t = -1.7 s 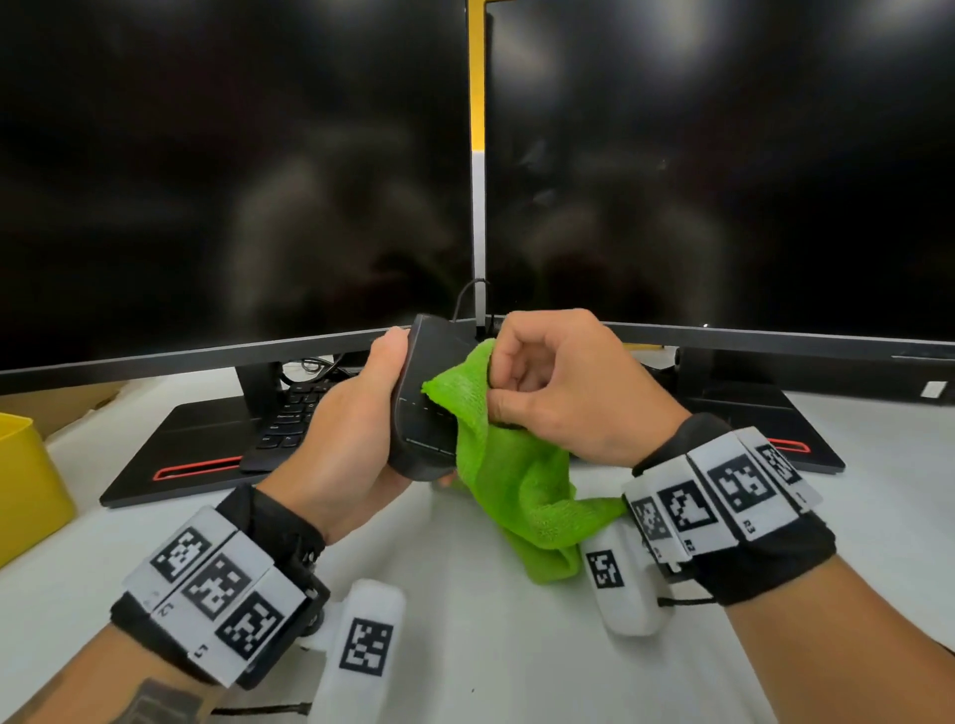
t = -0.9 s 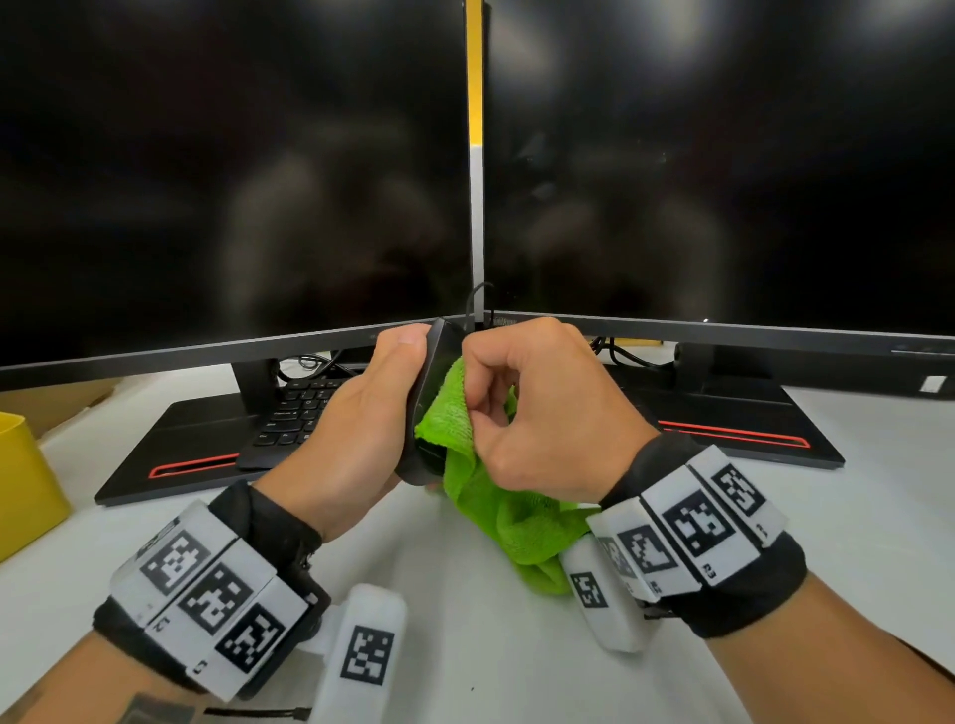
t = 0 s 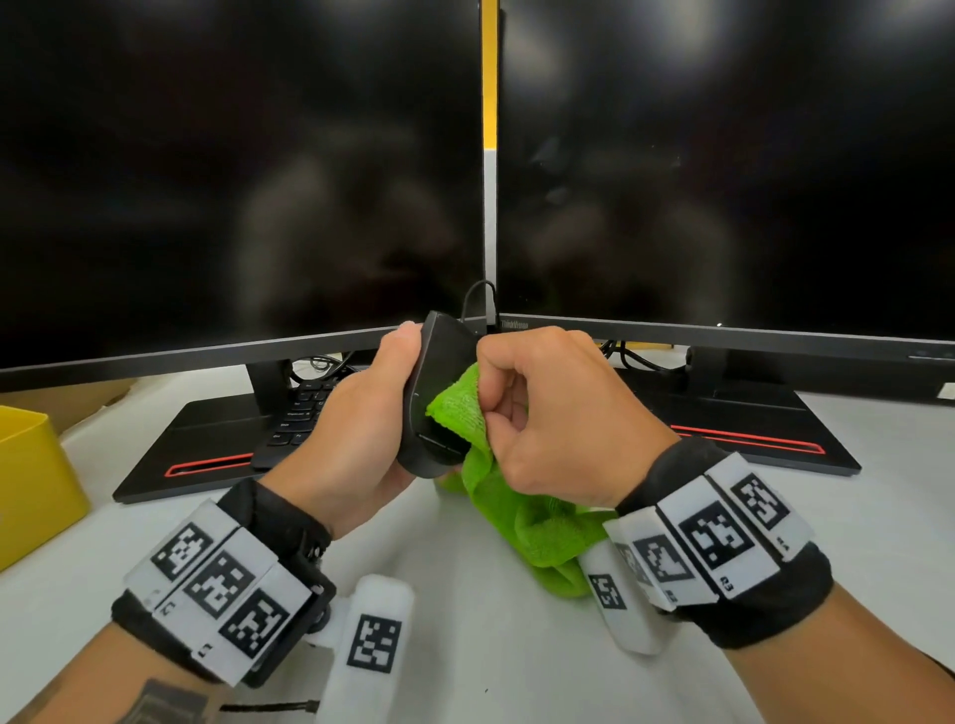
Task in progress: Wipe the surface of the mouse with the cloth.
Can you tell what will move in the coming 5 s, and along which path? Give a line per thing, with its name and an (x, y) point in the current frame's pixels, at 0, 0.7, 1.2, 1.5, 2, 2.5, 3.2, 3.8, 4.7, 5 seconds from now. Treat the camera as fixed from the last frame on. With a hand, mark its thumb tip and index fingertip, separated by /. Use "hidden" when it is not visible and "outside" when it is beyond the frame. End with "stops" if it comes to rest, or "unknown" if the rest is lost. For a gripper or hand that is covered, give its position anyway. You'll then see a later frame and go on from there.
black wired mouse with red scroll wheel: (436, 391) (428, 366) (442, 353) (448, 350) (439, 342) (438, 350) (438, 345) (433, 344) (445, 352) (448, 355)
green microfiber cloth: (522, 505) (509, 482) (503, 484) (497, 478) (485, 479) (474, 493) (473, 496) (473, 498) (478, 503) (478, 506)
left hand: (412, 327)/(472, 378) (405, 321)/(448, 306) (440, 330)/(462, 288) (445, 339)/(476, 294) (431, 331)/(467, 287) (431, 330)/(467, 295) (431, 334)/(464, 289) (428, 327)/(461, 288) (436, 333)/(466, 298) (441, 335)/(473, 303)
right hand: (498, 414)/(492, 417) (502, 398)/(492, 382) (473, 411)/(462, 369) (473, 387)/(462, 360) (479, 384)/(463, 351) (443, 419)/(440, 351) (449, 409)/(437, 349) (452, 415)/(429, 355) (444, 420)/(421, 352) (443, 420)/(435, 384)

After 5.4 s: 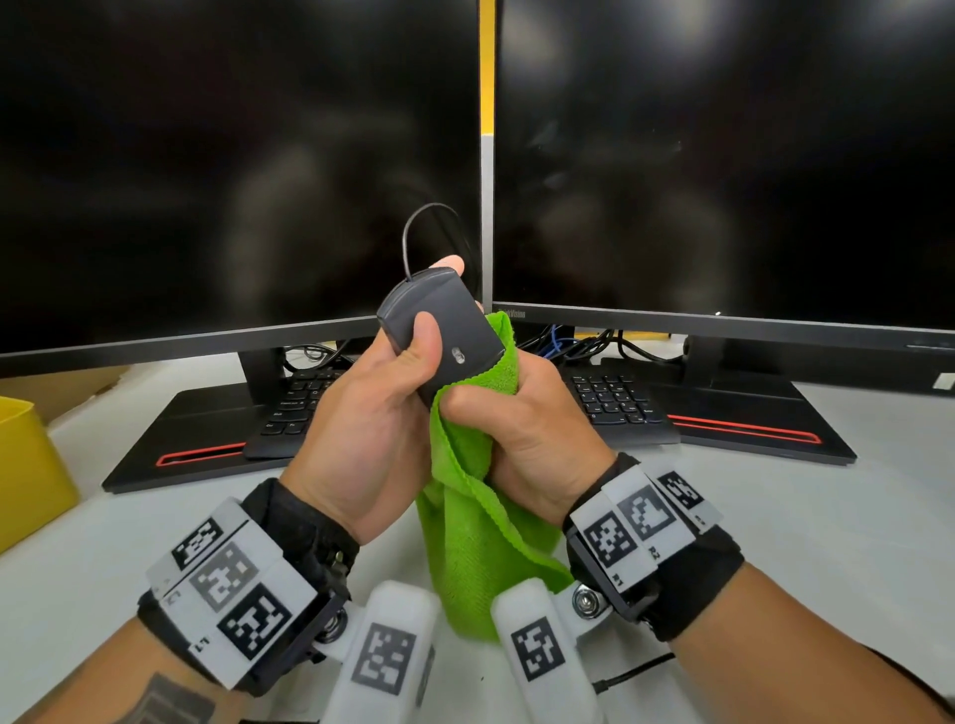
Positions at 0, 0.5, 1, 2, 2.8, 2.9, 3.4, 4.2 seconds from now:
black wired mouse with red scroll wheel: (445, 343) (441, 341) (447, 343) (423, 344) (420, 349) (426, 352) stops
left hand: (434, 325)/(470, 275) (432, 322)/(456, 258) (439, 325)/(453, 261) (419, 320)/(441, 258) (414, 316)/(436, 257) (423, 321)/(441, 261) stops
right hand: (436, 405)/(429, 364) (433, 417)/(434, 394) (432, 410)/(425, 384) (464, 363)/(447, 359) (466, 365)/(455, 376) (471, 369)/(454, 375) (471, 372)/(455, 378) (478, 365)/(467, 379)

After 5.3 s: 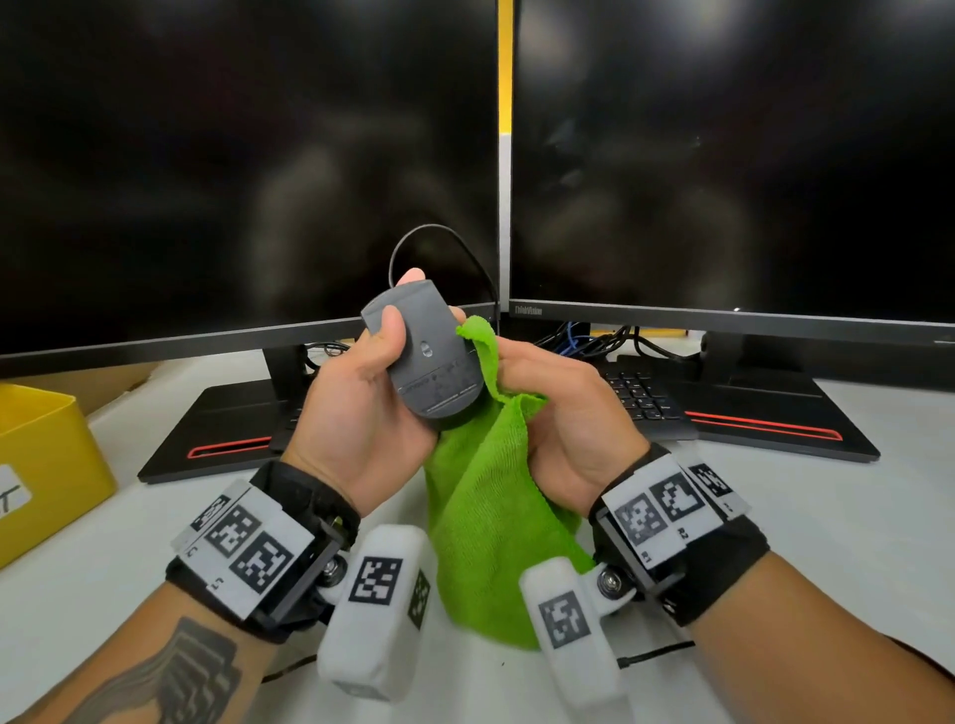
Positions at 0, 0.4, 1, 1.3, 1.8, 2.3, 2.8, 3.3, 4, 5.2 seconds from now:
black wired mouse with red scroll wheel: (425, 349) (432, 351) (437, 369) (462, 394) (551, 371) (537, 386) (521, 409) (504, 416) hidden (550, 399)
green microfiber cloth: (492, 500) (491, 501) (494, 472) (493, 495) (517, 473) (495, 477) (483, 482) (485, 494) (483, 468) (505, 442)
left hand: (403, 307)/(431, 272) (420, 316)/(444, 275) (437, 329)/(448, 298) (454, 313)/(495, 332) (501, 389)/(512, 422) (444, 337)/(427, 427) (452, 367)/(461, 363) (478, 369)/(476, 363) (462, 321)/(501, 358) (542, 380)/(538, 342)
right hand: (482, 376)/(459, 333) (469, 377)/(462, 354) (535, 311)/(493, 293) (470, 352)/(456, 302) (587, 298)/(533, 306) (552, 318)/(492, 342) (526, 346)/(505, 339) (523, 335)/(485, 342) (483, 358)/(471, 333) (568, 307)/(536, 323)

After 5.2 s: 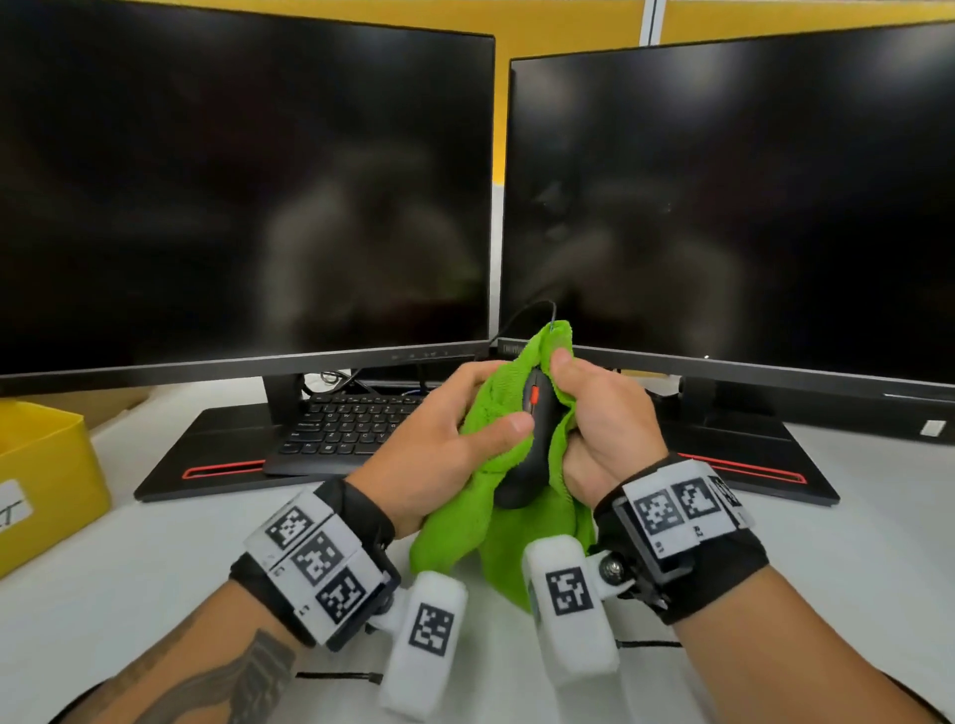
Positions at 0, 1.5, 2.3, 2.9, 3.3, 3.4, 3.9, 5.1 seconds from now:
black wired mouse with red scroll wheel: (530, 436) (488, 434) (483, 434) (518, 405) (473, 386) (474, 382) (461, 397) (450, 366)
green microfiber cloth: (486, 475) (463, 483) (470, 489) (487, 443) (458, 450) (460, 450) (457, 453) (459, 439)
left hand: (522, 418)/(521, 382) (474, 391)/(470, 374) (481, 400)/(464, 362) (505, 409)/(481, 333) (432, 332)/(443, 382) (438, 336)/(460, 367) (448, 337)/(460, 363) (421, 332)/(443, 355)
right hand: (549, 351)/(519, 363) (490, 397)/(462, 390) (496, 403)/(472, 358) (528, 371)/(488, 346) (507, 385)/(457, 346) (500, 382)/(466, 340) (489, 402)/(455, 356) (467, 401)/(464, 362)

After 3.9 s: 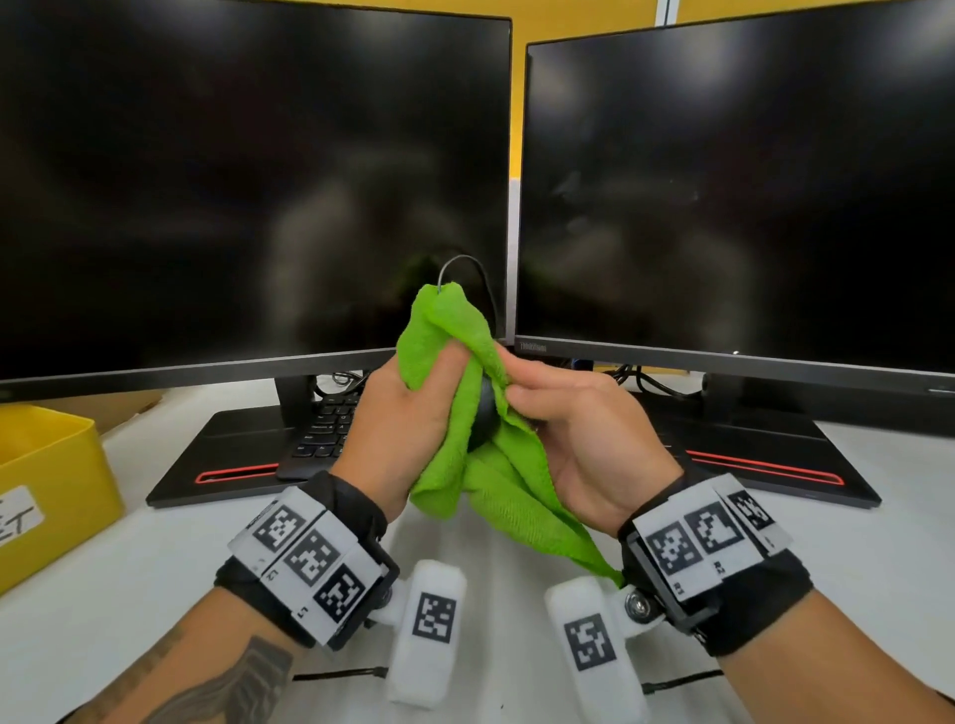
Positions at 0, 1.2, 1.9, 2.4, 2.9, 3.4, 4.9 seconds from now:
black wired mouse with red scroll wheel: (480, 397) (469, 364) (523, 375) (510, 378) (507, 383) (506, 383) (462, 376)
green microfiber cloth: (477, 455) (479, 440) (495, 462) (491, 470) (491, 474) (490, 474) (475, 468)
left hand: (466, 334)/(478, 362) (438, 330)/(461, 353) (508, 384)/(500, 333) (498, 388)/(486, 349) (488, 373)/(493, 339) (492, 377)/(485, 346) (432, 309)/(464, 369)
right hand: (510, 402)/(473, 355) (487, 401)/(483, 361) (500, 431)/(518, 358) (497, 438)/(509, 374) (495, 433)/(490, 351) (494, 440)/(494, 364) (458, 428)/(473, 374)

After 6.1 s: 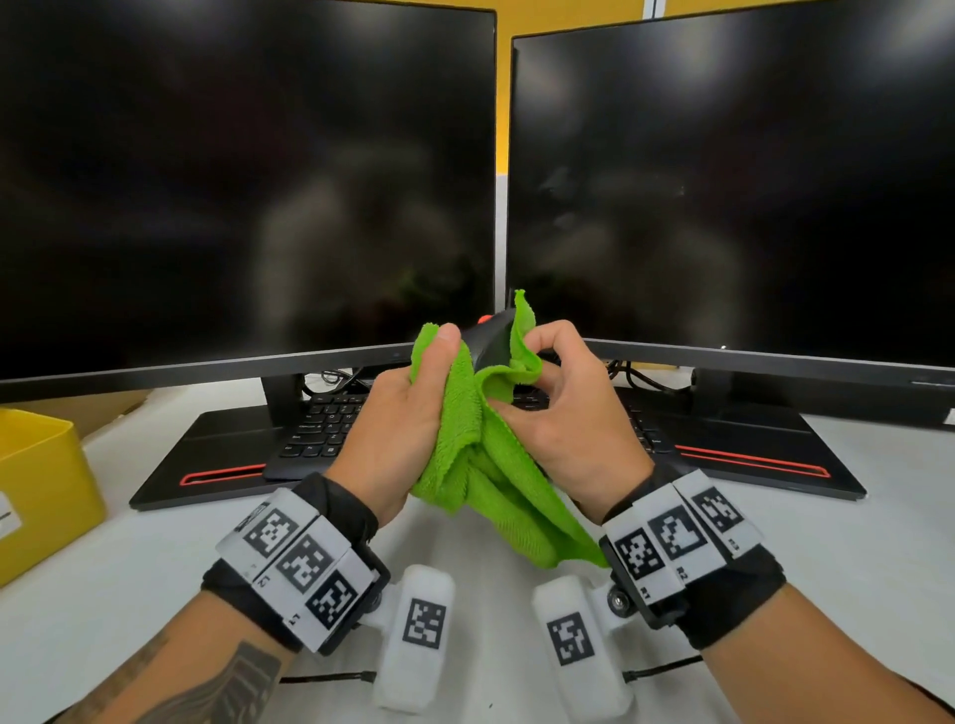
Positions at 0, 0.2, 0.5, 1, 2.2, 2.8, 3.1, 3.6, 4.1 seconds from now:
black wired mouse with red scroll wheel: (489, 345) (498, 350) (506, 346) (522, 357) (506, 342) (494, 364) (498, 374) (501, 370) (472, 367)
green microfiber cloth: (486, 448) (487, 455) (483, 452) (489, 464) (514, 438) (513, 440) (511, 456) (501, 470) (490, 477)
left hand: (458, 322)/(472, 402) (461, 321)/(473, 407) (444, 321)/(456, 414) (496, 372)/(514, 384) (493, 336)/(495, 335) (447, 329)/(475, 364) (455, 344)/(470, 369) (489, 354)/(471, 427) (509, 367)/(500, 411)
right hand: (468, 397)/(511, 369) (467, 414)/(524, 374) (468, 424)/(523, 338) (483, 421)/(536, 302) (527, 396)/(495, 355) (527, 389)/(516, 333) (546, 408)/(507, 326) (516, 424)/(478, 340) (498, 413)/(472, 310)

